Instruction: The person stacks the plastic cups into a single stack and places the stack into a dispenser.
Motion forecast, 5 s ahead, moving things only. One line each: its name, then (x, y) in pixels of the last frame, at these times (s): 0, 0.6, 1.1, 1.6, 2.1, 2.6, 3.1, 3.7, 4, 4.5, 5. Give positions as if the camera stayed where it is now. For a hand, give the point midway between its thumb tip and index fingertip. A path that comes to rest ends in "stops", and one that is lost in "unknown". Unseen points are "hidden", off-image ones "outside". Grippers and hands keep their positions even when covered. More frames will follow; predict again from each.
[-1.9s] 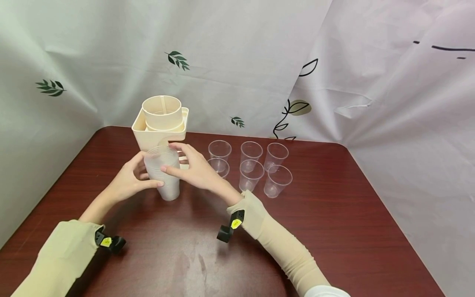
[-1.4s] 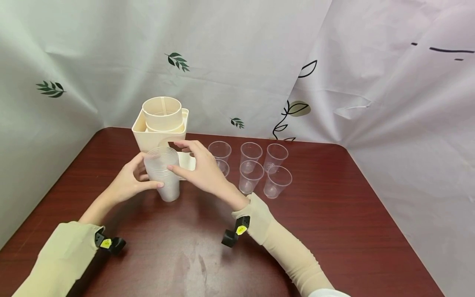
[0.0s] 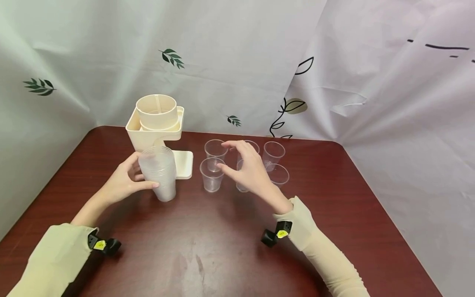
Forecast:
clear plastic cup: (278, 177) (278, 177) (278, 177) (278, 177) (278, 177) (278, 177) (275, 181) (275, 180) (276, 180) (281, 176) (292, 166)
right hand: (216, 154) (240, 158) (254, 162) (267, 166) (278, 171) (276, 176) (274, 177) (272, 178) (273, 177) (277, 171) (287, 160)

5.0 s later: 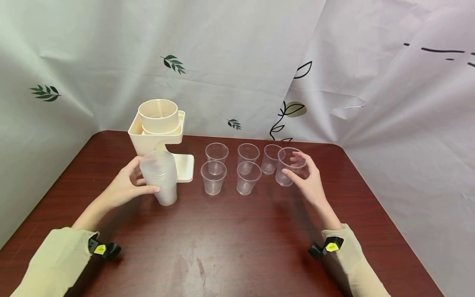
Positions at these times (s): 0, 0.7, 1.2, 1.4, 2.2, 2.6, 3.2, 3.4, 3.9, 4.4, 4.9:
clear plastic cup: (289, 167) (277, 159) (262, 152) (254, 150) (228, 149) (217, 148) (203, 141) (197, 141) (184, 138) (172, 142) (163, 143)
right hand: (286, 163) (276, 154) (259, 146) (251, 145) (223, 143) (213, 141) (200, 134) (192, 134) (181, 130) (169, 132) (164, 134)

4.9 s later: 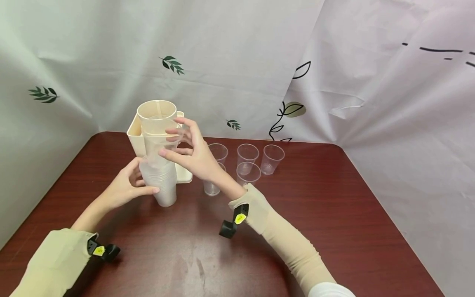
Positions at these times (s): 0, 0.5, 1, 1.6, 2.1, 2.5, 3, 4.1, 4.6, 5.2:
clear plastic cup: (162, 144) (158, 154) (158, 160) (158, 165) stops
right hand: (163, 134) (156, 143) (155, 149) (155, 156) (155, 158) (155, 158) (155, 160) (177, 160) (198, 158) (225, 150)

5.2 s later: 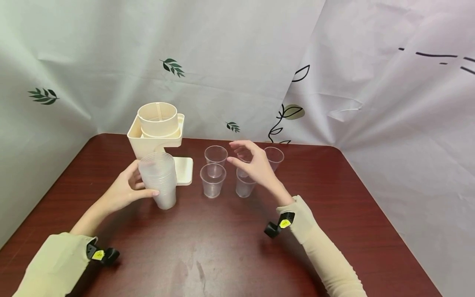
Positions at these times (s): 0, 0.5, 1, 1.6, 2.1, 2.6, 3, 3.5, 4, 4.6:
right hand: (226, 152) (245, 150) (264, 149) (278, 150) (277, 156) (272, 158) (269, 158) (269, 158) (271, 154) (273, 147)

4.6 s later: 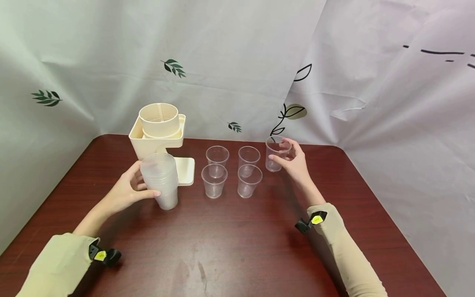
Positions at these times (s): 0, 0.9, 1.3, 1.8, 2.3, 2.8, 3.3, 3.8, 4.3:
clear plastic cup: (277, 153) (264, 149) (253, 145) (236, 144) (220, 142) (205, 141) (193, 139) (177, 142) (166, 145)
right hand: (275, 148) (261, 141) (250, 138) (230, 137) (215, 136) (203, 133) (189, 132) (174, 133) (163, 137)

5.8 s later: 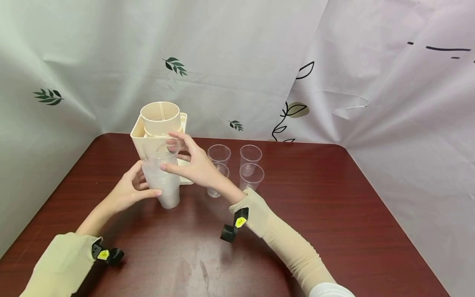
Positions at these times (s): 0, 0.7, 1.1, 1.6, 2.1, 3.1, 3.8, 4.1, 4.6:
clear plastic cup: (161, 158) (161, 165) (161, 166) stops
right hand: (159, 149) (157, 156) (157, 158) (158, 160) (159, 160) (170, 158) (204, 153) (220, 153) (240, 154)

